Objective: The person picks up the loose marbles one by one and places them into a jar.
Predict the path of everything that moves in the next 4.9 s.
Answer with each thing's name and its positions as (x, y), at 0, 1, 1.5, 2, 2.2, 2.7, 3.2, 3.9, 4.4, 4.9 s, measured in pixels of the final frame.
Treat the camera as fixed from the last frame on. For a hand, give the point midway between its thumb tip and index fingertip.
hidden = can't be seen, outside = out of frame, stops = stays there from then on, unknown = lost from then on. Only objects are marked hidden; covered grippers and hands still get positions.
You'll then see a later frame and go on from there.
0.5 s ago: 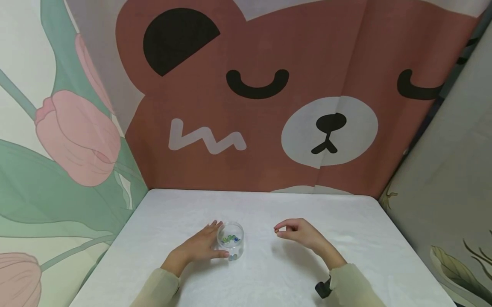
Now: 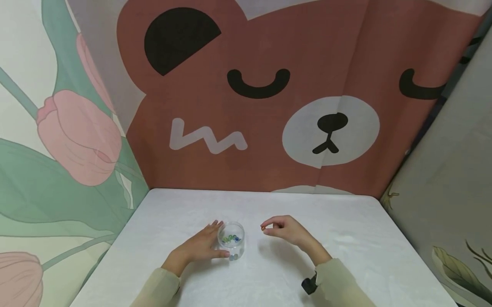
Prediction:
red marble: (264, 229) (238, 232) (233, 234) hidden hidden hidden hidden hidden hidden hidden
right hand: (264, 231) (240, 233) (235, 235) (235, 230) (238, 229) (254, 223) (272, 225) (296, 226) (309, 232) (316, 239)

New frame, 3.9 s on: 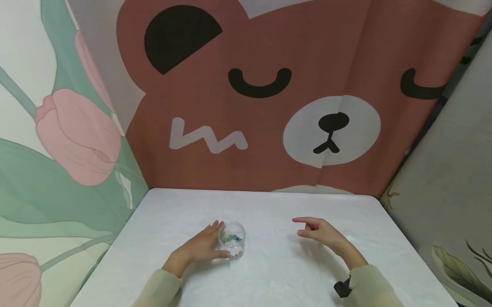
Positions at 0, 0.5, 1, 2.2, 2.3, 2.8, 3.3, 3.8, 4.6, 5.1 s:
yellow-green marble: hidden hidden hidden (320, 244) (319, 243) (312, 240) (305, 236) (295, 232) (277, 229) (268, 228)
right hand: (297, 226) (310, 232) (316, 239) (321, 245) (320, 244) (313, 241) (306, 236) (296, 233) (279, 230) (268, 229)

